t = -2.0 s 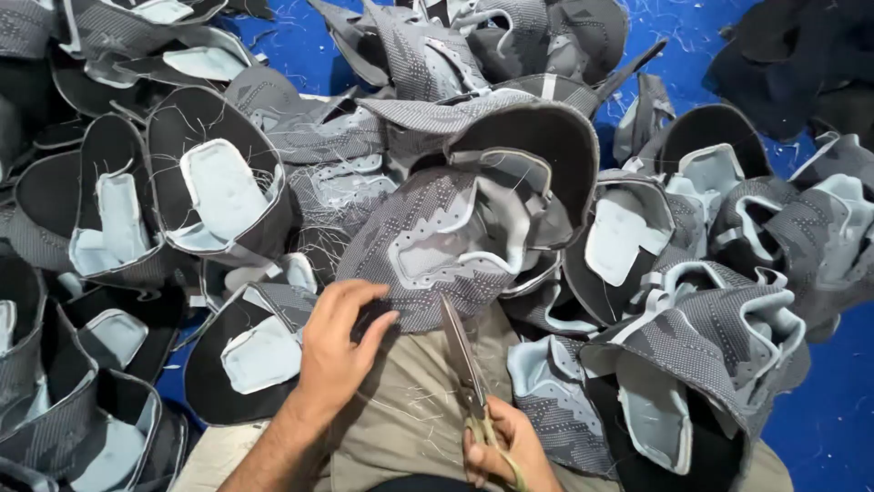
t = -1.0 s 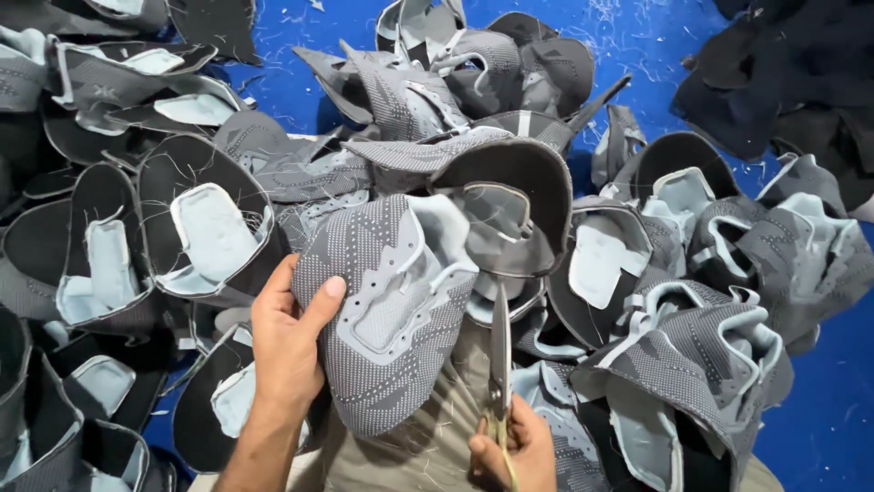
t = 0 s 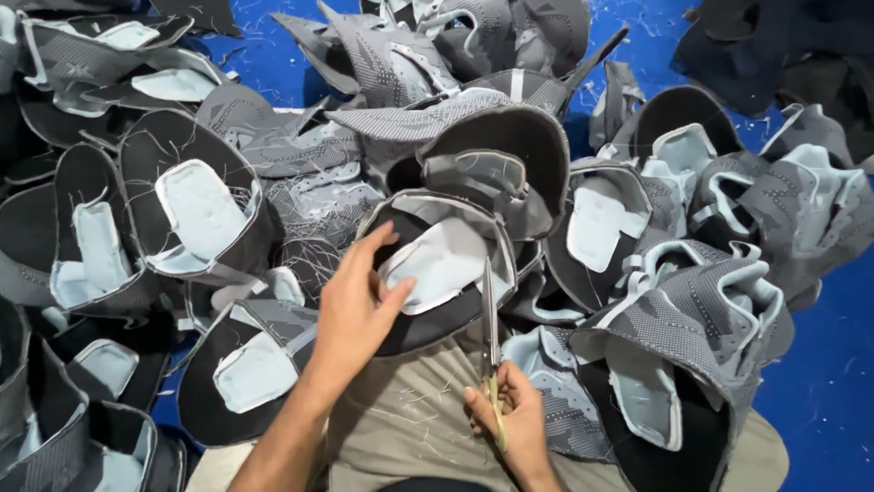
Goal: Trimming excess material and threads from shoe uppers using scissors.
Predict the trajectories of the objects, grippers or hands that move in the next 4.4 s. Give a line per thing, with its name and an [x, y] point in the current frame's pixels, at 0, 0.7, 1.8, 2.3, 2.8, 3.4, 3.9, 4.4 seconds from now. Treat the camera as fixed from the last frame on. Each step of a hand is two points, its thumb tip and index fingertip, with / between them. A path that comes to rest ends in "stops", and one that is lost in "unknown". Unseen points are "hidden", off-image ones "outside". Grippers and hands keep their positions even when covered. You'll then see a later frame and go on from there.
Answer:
scissors with yellowish handles: [492, 355] [499, 372] [505, 380] [542, 357] [518, 364] [506, 364] [518, 364] [527, 369]
gray knit shoe upper: [434, 271] [425, 270] [431, 272] [436, 291] outside stops
gray knit shoe upper: [246, 372] [246, 372] [246, 372] [246, 372] [246, 372] [163, 219] [327, 285] [420, 295]
left hand: [409, 284]/[388, 232] [391, 341]/[385, 287] [386, 336]/[375, 282] [396, 278]/[374, 259] [130, 300]/[93, 264] [91, 337]/[91, 321] [281, 298]/[276, 279] [392, 327]/[364, 279]
right hand: [467, 390]/[487, 395] [473, 405]/[505, 405] [507, 412]/[547, 412] [511, 401]/[537, 411] [493, 400]/[512, 405] [483, 397]/[503, 405] [491, 395]/[506, 402] [493, 398]/[503, 392]

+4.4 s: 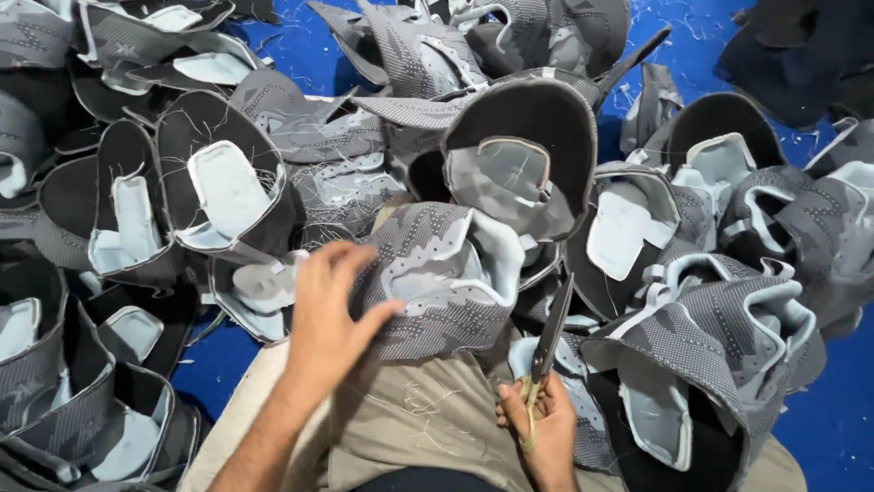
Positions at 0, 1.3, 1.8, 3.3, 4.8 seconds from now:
scissors with yellowish handles: [541, 364] [525, 346] [522, 351] [534, 373] [525, 308]
gray knit shoe upper: [434, 280] outside outside hidden hidden
gray knit shoe upper with loose threads: [223, 178] [223, 178] [177, 149] [504, 156] [513, 136]
left hand: [404, 311]/[378, 260] [230, 246]/[210, 226] [38, 161]/[113, 172] [454, 322]/[476, 289] [450, 159]/[455, 156]
right hand: [504, 390]/[514, 384] [498, 381]/[520, 391] [497, 385]/[518, 395] [499, 393]/[514, 376] [571, 343]/[512, 346]

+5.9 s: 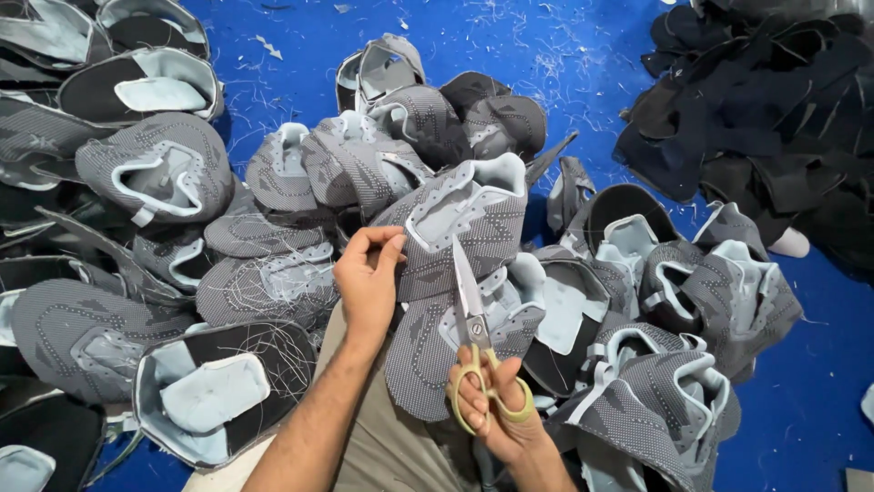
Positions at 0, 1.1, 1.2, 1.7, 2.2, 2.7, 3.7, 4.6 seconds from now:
scissors with yellowish handles: [477, 331] [445, 294] [453, 303] [501, 369] [476, 442] [426, 453] [352, 363] [471, 449]
gray knit shoe upper with loose threads: [451, 225] [462, 233] [463, 233] [463, 234] [468, 229] [361, 263] [208, 260] [434, 318]
left hand: [398, 238]/[397, 233] [410, 236]/[407, 231] [401, 229]/[396, 224] [403, 233]/[400, 220] [452, 296]/[432, 230] [260, 295]/[243, 264] [181, 366]/[124, 344] [385, 341]/[356, 302]
right hand: [516, 361]/[465, 365] [474, 302]/[451, 332] [479, 315]/[457, 348] [508, 410]/[479, 403] outside/[451, 478] outside/[408, 460] [378, 394]/[366, 441] outside

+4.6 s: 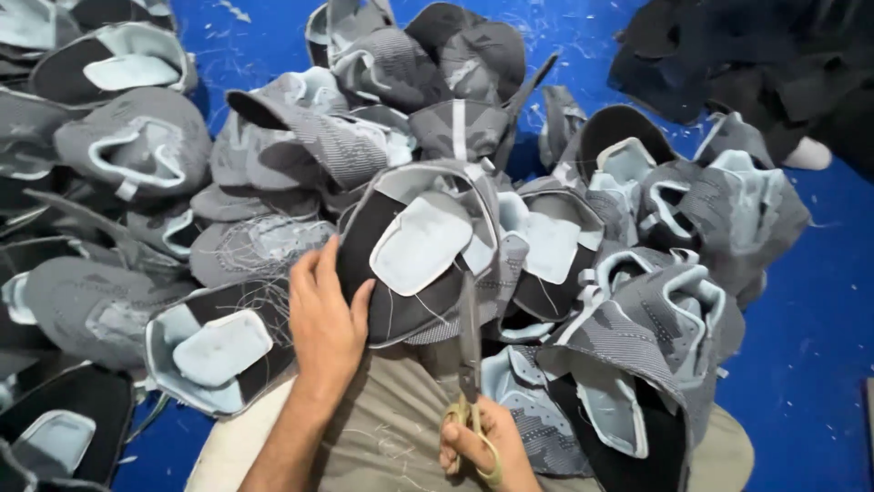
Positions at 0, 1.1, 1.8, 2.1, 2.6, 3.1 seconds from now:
scissors with yellowish handles: [468, 376] [443, 349] [442, 344] [440, 363] [450, 368] [455, 371]
left hand: [372, 280]/[339, 245] [384, 264]/[381, 266] [371, 262]/[367, 269] [402, 251]/[393, 212] [436, 221]/[426, 219] [421, 234]/[418, 231]
right hand: [452, 428]/[454, 436] [483, 366]/[453, 410] [476, 359]/[455, 398] [472, 392]/[447, 413] [470, 394]/[455, 427] [487, 378]/[473, 391]

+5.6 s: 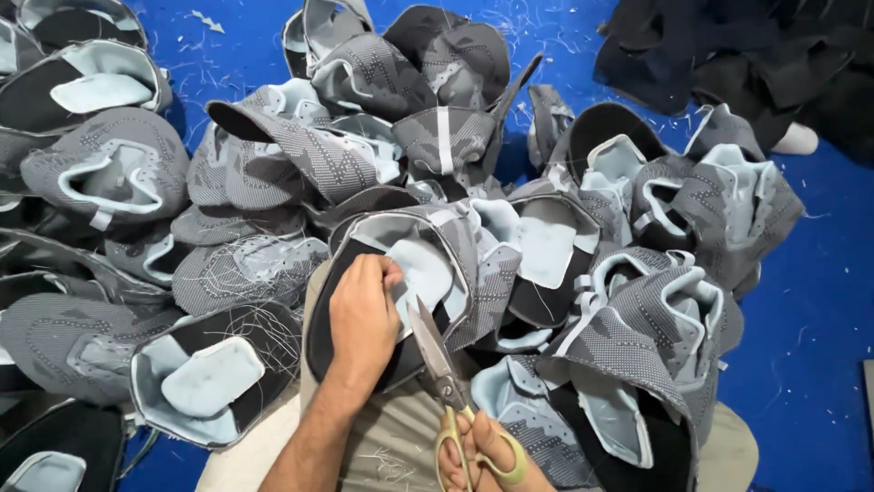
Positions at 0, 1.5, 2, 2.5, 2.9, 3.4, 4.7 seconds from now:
scissors with yellowish handles: [448, 391] hidden [451, 399] [445, 409] [456, 434] [447, 430] [428, 438]
gray knit shoe upper with loose threads: [393, 294] [399, 292] [384, 301] [393, 282] [390, 272] stops
left hand: [395, 275]/[388, 276] [401, 269]/[391, 251] [333, 389]/[335, 369] [367, 384]/[348, 334] [372, 380]/[353, 325] [359, 342]/[351, 336] [341, 359]/[341, 353]

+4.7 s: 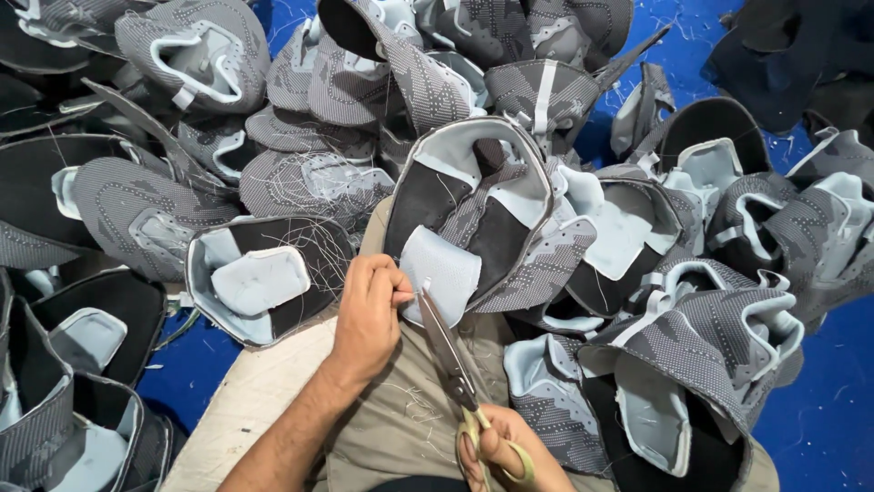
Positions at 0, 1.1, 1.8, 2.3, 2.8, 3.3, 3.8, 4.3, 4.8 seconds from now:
scissors with yellowish handles: [463, 391] [473, 408] [464, 376] [475, 377] [441, 377] [444, 376] [546, 359] [550, 371] [540, 369]
gray knit shoe upper with loose threads: [467, 216] [469, 230] [469, 225] [460, 231] [455, 233] [458, 240] [462, 256] [428, 276] [420, 272]
left hand: [397, 293]/[401, 287] [412, 312]/[387, 294] [407, 311]/[390, 308] [394, 285]/[374, 260] [424, 166]/[429, 162] [479, 157]/[483, 149] [446, 284]/[431, 262] [414, 331]/[408, 327] [411, 327]/[409, 325]
right hand: [495, 439]/[471, 455] [533, 457]/[459, 439] [497, 417]/[470, 456] [455, 410]/[486, 415] [428, 426]/[463, 428] [434, 428]/[452, 418] [497, 388]/[513, 380] [510, 406]/[572, 389] [506, 401]/[558, 405]

